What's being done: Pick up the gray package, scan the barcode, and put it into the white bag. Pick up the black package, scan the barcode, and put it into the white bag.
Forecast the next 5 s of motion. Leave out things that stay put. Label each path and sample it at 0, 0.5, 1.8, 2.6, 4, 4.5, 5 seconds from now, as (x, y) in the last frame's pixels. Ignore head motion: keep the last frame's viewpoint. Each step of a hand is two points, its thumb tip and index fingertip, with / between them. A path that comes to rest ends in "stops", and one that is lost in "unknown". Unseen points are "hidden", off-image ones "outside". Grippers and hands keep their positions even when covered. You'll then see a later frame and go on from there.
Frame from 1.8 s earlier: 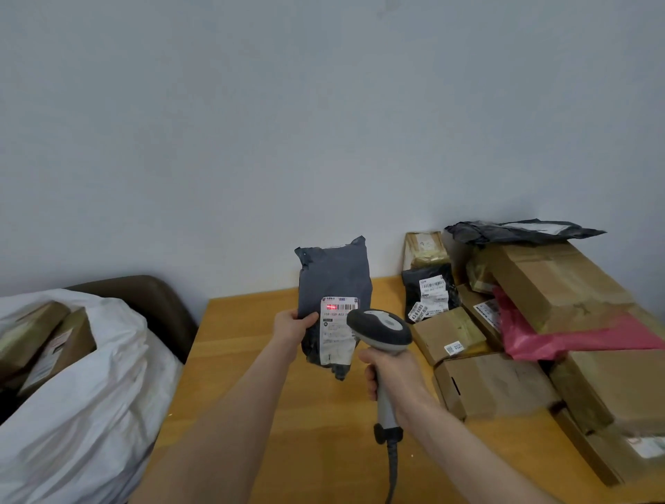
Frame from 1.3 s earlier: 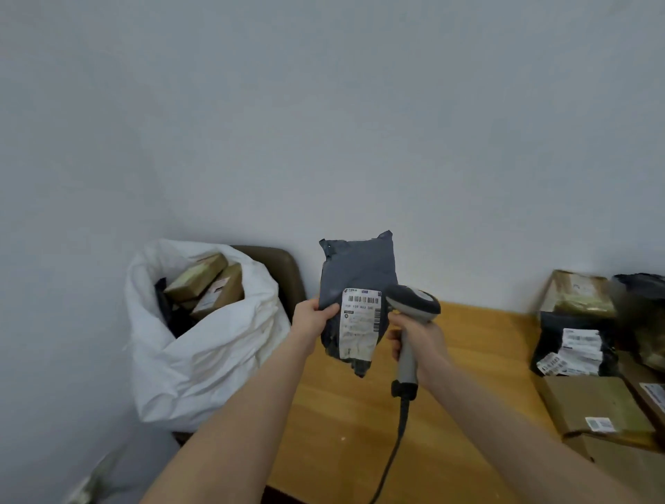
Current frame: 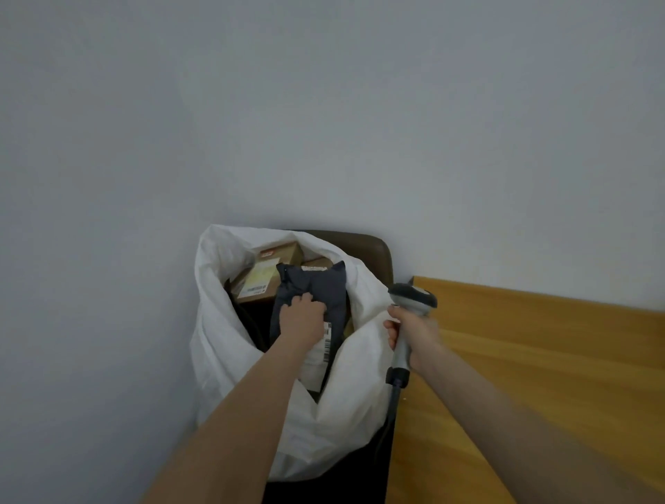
handheld barcode scanner: (409, 315) (495, 405) outside outside outside outside outside
left hand: (317, 317)/(321, 305) (423, 314)/(432, 301) outside outside outside outside outside
right hand: (386, 311)/(388, 316) (470, 389)/(467, 400) outside outside outside outside outside

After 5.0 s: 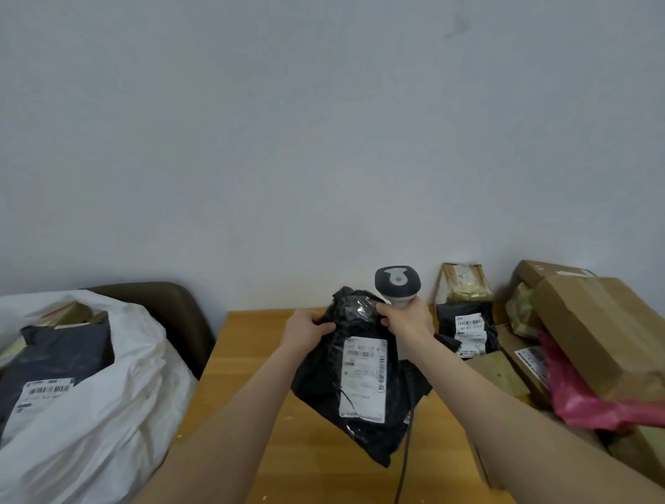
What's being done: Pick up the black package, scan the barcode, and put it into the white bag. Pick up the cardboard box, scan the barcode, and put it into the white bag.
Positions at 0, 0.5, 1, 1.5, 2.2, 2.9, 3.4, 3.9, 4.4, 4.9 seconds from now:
handheld barcode scanner: (399, 294) (413, 349) (380, 381) (378, 379) (380, 375) (246, 329) (65, 323) (71, 322) (134, 333) (220, 403)
black plastic mailer package: (359, 372) (332, 363) (335, 341) (335, 340) (335, 337) (183, 328) outside outside outside outside
left hand: (334, 323)/(332, 329) (306, 314)/(303, 315) (300, 316)/(297, 316) (299, 315)/(295, 314) (299, 315)/(296, 317) (144, 315)/(131, 332) outside (24, 374)/(32, 358) (70, 326)/(69, 309) (180, 348)/(188, 331)
right hand: (376, 304)/(385, 305) (385, 348)/(395, 353) (359, 389)/(362, 405) (363, 394)/(362, 408) (364, 390)/(364, 399) (225, 344)/(228, 347) (42, 332)/(47, 335) (50, 329)/(63, 330) (113, 326)/(120, 337) (201, 394)/(202, 408)

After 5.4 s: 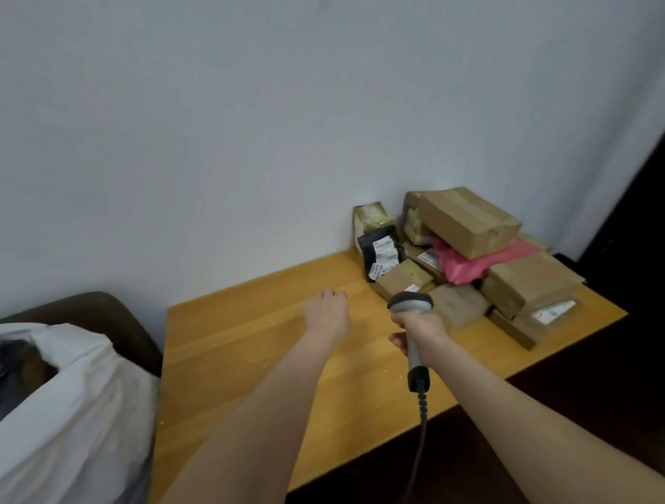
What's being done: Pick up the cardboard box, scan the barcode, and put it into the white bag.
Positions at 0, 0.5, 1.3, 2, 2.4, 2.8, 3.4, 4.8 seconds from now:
handheld barcode scanner: (412, 322) (505, 244) (519, 200) (521, 216) (506, 230) (485, 223) (461, 278) (443, 255)
large cardboard box with yellow tape: (468, 220) (468, 220) (444, 230) (441, 267) (435, 273) (418, 280) (394, 296) (361, 296)
left hand: (342, 312)/(341, 294) (457, 246)/(435, 243) (461, 202)/(442, 220) (460, 240)/(451, 232) (443, 244)/(412, 240) (419, 241)/(402, 249) (403, 250)/(376, 240) (357, 292)/(342, 292)
right hand: (390, 319)/(398, 328) (485, 244)/(489, 249) (502, 201)/(506, 204) (503, 214)/(507, 220) (489, 227)/(495, 231) (469, 224)/(471, 226) (443, 278)/(450, 284) (428, 259)/(432, 254)

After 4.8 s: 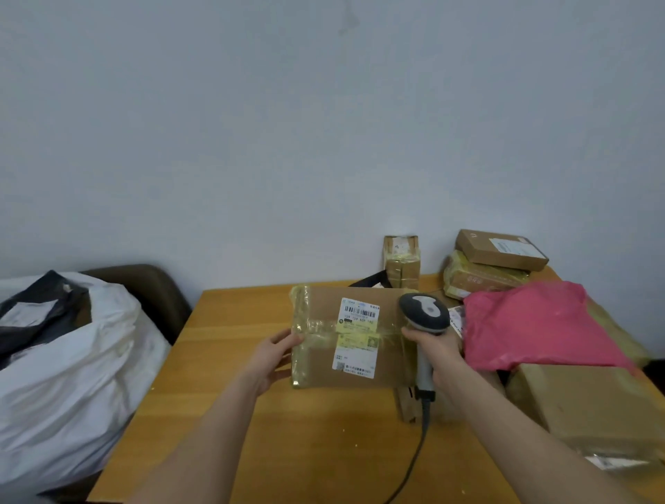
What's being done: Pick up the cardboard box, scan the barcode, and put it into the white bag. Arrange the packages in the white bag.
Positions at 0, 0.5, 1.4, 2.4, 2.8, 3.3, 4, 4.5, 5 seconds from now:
handheld barcode scanner: (425, 328) (356, 353) (351, 356) (184, 322) outside outside outside outside (48, 303)
large cardboard box with yellow tape: (353, 337) (326, 338) (320, 336) (157, 308) outside outside outside outside outside
large white woven bag: (73, 385) (73, 385) (73, 385) (73, 385) (73, 385) (73, 385) (52, 380) (51, 391) (34, 389)
left hand: (305, 340)/(300, 333) (280, 347)/(273, 339) (279, 343)/(272, 335) (80, 332)/(89, 341) outside outside outside outside outside/(27, 354)
right hand: (399, 328)/(417, 321) (335, 361)/(334, 369) (329, 368)/(329, 374) (158, 333)/(168, 330) outside outside outside outside (31, 309)/(44, 311)

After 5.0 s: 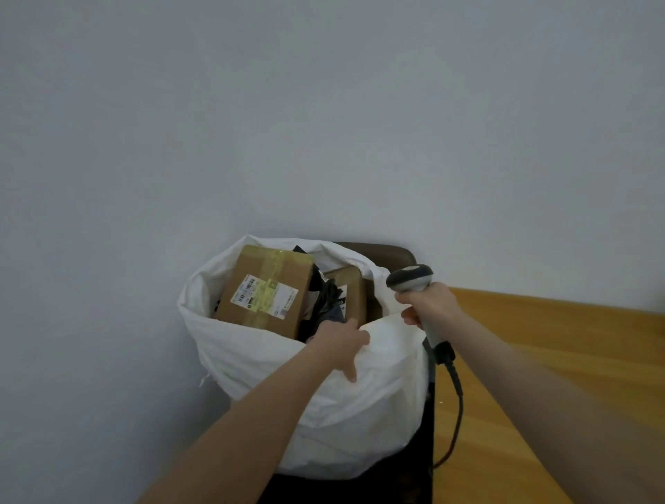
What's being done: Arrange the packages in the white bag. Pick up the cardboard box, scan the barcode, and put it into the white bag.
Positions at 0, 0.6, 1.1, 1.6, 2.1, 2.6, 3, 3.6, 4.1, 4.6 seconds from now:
handheld barcode scanner: (417, 291) (400, 242) (389, 255) (394, 224) (366, 224) (408, 263) (401, 315) (429, 282) (447, 326) (479, 360)
large white woven bag: (312, 369) (314, 346) (314, 351) (324, 338) (313, 340) (312, 343) (308, 356) (320, 347) (319, 363) (292, 348)
left hand: (357, 375)/(364, 342) (338, 234)/(337, 236) (341, 248)/(339, 248) (320, 222)/(315, 210) (247, 214)/(250, 218) (301, 258)/(303, 257) (333, 367)/(320, 323) (312, 334)/(322, 319) (368, 346)/(350, 360) (415, 305)/(414, 292)
right hand: (396, 294)/(409, 299) (387, 252)/(396, 250) (389, 262)/(389, 263) (395, 234)/(399, 232) (366, 236)/(368, 237) (392, 269)/(402, 270) (383, 324)/(394, 329) (419, 300)/(423, 299) (433, 335)/(439, 336) (455, 339)/(457, 356)

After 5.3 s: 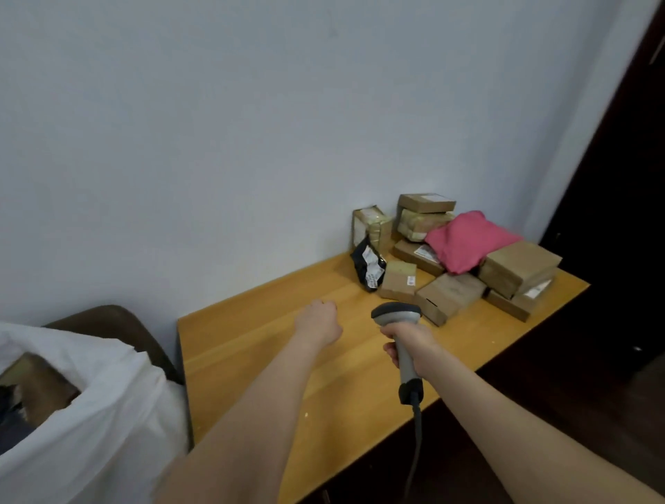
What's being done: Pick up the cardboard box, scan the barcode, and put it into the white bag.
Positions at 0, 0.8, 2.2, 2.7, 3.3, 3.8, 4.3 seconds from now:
handheld barcode scanner: (401, 333) (485, 253) (430, 238) (422, 230) (419, 240) (417, 242) (411, 243)
small flat cardboard box: (398, 281) (398, 281) (393, 250) (382, 238) (366, 248) (363, 252) (358, 253)
left hand: (337, 323)/(331, 308) (439, 269)/(430, 263) (381, 255)/(379, 240) (370, 235)/(364, 243) (361, 254)/(349, 255) (360, 257)/(348, 259) (353, 259)/(341, 261)
right hand: (380, 335)/(386, 340) (472, 256)/(476, 260) (414, 228)/(421, 244) (411, 238)/(413, 238) (408, 246)/(412, 251) (409, 252)/(415, 255) (402, 255)/(407, 257)

